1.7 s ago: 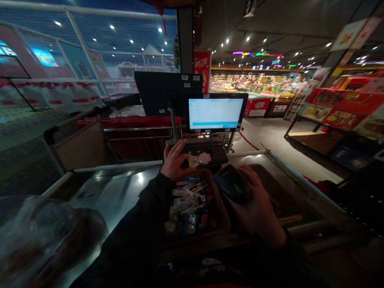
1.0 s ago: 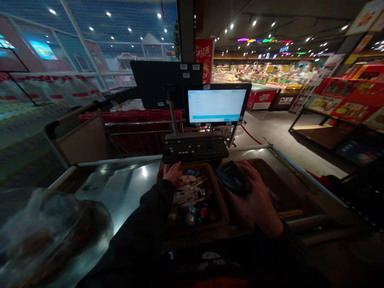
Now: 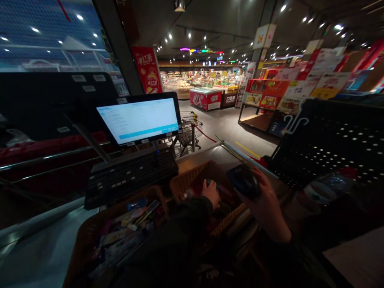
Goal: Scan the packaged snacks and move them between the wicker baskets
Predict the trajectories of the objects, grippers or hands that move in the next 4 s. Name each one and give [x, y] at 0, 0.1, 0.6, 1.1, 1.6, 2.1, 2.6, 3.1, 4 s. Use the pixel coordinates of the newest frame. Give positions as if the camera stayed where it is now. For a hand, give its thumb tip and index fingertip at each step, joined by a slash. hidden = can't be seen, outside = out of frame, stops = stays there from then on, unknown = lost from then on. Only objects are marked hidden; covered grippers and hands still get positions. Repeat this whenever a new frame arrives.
black handheld barcode scanner: [244, 181] [245, 179] [243, 171] [235, 167] [219, 167] [171, 196] [144, 224] [156, 224] [215, 187]
pink and yellow candy packet: hidden hidden hidden hidden [171, 149] [132, 164] [104, 179] [114, 202] hidden
left hand: [220, 206]/[218, 194] [221, 201]/[219, 194] [221, 192]/[220, 195] unknown
right hand: [237, 188]/[239, 176] [239, 185]/[241, 174] [240, 178]/[241, 167] [231, 174]/[233, 163] [215, 176]/[216, 164] [171, 207]/[163, 186] [149, 232]/[133, 212] [154, 237]/[150, 212] [210, 197]/[211, 182]

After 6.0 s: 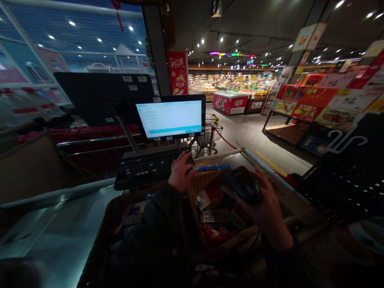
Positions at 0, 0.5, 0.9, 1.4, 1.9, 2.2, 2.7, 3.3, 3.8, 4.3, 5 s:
black handheld barcode scanner: [244, 185] [216, 195] [199, 206] [183, 216] [168, 226] [187, 218] [233, 201] [239, 185] [242, 181] [232, 186] [192, 206]
blue snack stick: [212, 168] [191, 164] [170, 170] [149, 191] [143, 206] stops
round pink wrapped lollipop: hidden hidden hidden hidden hidden hidden hidden hidden [210, 194] [197, 156] [164, 161]
left hand: [196, 169]/[196, 171] [172, 169]/[172, 172] [152, 176]/[152, 181] [128, 197]/[130, 204] [129, 208]/[129, 209] [136, 204]/[139, 199] [195, 206]/[193, 199] [209, 201]/[210, 206] [212, 189]/[214, 192] [188, 150]/[189, 152] [152, 155]/[154, 157]
right hand: [238, 194]/[240, 179] [214, 206]/[211, 186] [199, 217]/[193, 196] [182, 230]/[178, 207] [168, 243]/[165, 217] [186, 232]/[184, 208] [227, 212]/[230, 194] [235, 194]/[235, 180] [237, 188]/[238, 175] [229, 195]/[229, 178] [191, 219]/[187, 196]

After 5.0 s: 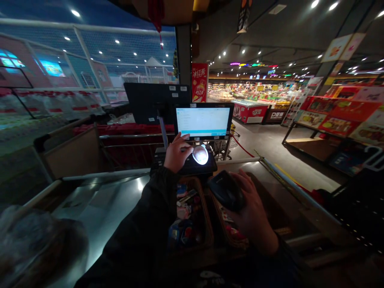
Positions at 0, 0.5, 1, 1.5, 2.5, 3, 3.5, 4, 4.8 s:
black handheld barcode scanner: [226, 190] [213, 198] [203, 205] [216, 200] [270, 189] [264, 180] [264, 180] [271, 182] [264, 186]
round pink wrapped lollipop: [200, 154] [184, 164] [168, 196] hidden hidden hidden hidden hidden hidden
left hand: [191, 148]/[192, 150] [175, 158]/[176, 161] [162, 190]/[164, 192] [176, 195]/[177, 187] [233, 194]/[234, 197] unknown
right hand: [225, 202]/[223, 181] [212, 209]/[210, 189] [203, 219]/[201, 198] [214, 211]/[214, 192] [265, 196]/[267, 184] [260, 187]/[261, 175] [260, 188]/[262, 174] [266, 190]/[268, 176] [260, 194]/[260, 179]

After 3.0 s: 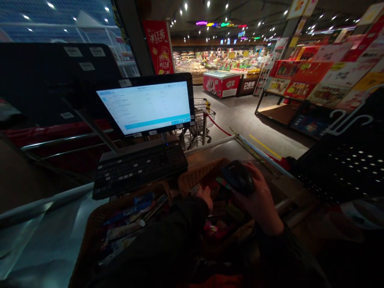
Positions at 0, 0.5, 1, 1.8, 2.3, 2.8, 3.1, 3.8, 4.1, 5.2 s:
black handheld barcode scanner: [238, 178] [237, 179] [245, 182] [237, 194] [188, 223] [162, 253] [161, 255] [151, 258] [174, 238] [255, 193]
long white snack pack with blue end: hidden hidden hidden [188, 181] [149, 187] [115, 204] [112, 210] [124, 233] stops
right hand: [233, 187]/[234, 171] [234, 188]/[234, 172] [240, 192]/[242, 174] [232, 205]/[232, 185] [191, 237]/[181, 216] [164, 267]/[150, 243] [162, 273]/[152, 247] [155, 276]/[144, 250] [173, 255]/[168, 228] [246, 204]/[251, 187]

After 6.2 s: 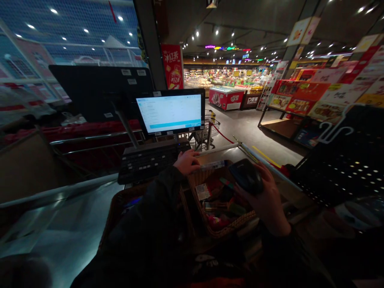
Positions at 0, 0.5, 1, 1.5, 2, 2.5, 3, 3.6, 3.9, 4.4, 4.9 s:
black handheld barcode scanner: [246, 177] [214, 182] [189, 195] [182, 207] [185, 210] [188, 204] [231, 183] [244, 174] [238, 169] [240, 169] [242, 168]
long clear snack pack with blue end: [213, 165] [182, 154] [157, 161] [150, 171] [151, 214] [140, 227] stops
left hand: [199, 167]/[199, 168] [164, 161]/[165, 163] [136, 170]/[138, 172] [129, 180]/[130, 182] [136, 216]/[137, 218] [132, 227]/[133, 223] [192, 203]/[189, 190] [214, 205]/[212, 194] [215, 203]/[217, 203] [214, 202]/[214, 204] unknown
right hand: [240, 186]/[243, 171] [211, 192]/[210, 173] [189, 208]/[184, 188] [181, 219]/[176, 196] [184, 223]/[180, 203] [188, 216]/[185, 197] [228, 192]/[229, 178] [240, 181]/[240, 168] [235, 177]/[235, 165] [238, 177]/[237, 164] [239, 176]/[239, 163]

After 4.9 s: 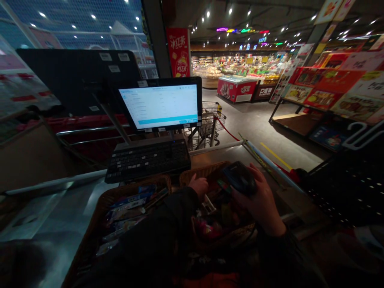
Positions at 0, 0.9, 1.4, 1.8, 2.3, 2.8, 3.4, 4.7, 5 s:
black handheld barcode scanner: [239, 178] [181, 213] [144, 237] [140, 236] [155, 222] [178, 212] [233, 194] [233, 177] [234, 178]
flat white and black snack packet: hidden [153, 169] [120, 181] [119, 184] [139, 207] [133, 217] stops
right hand: [234, 188]/[235, 172] [182, 226]/[174, 203] [146, 250]/[135, 221] [140, 250]/[133, 221] [155, 236]/[151, 213] [176, 224]/[176, 200] [227, 205]/[231, 186] [230, 186]/[230, 171] [231, 186]/[231, 171]

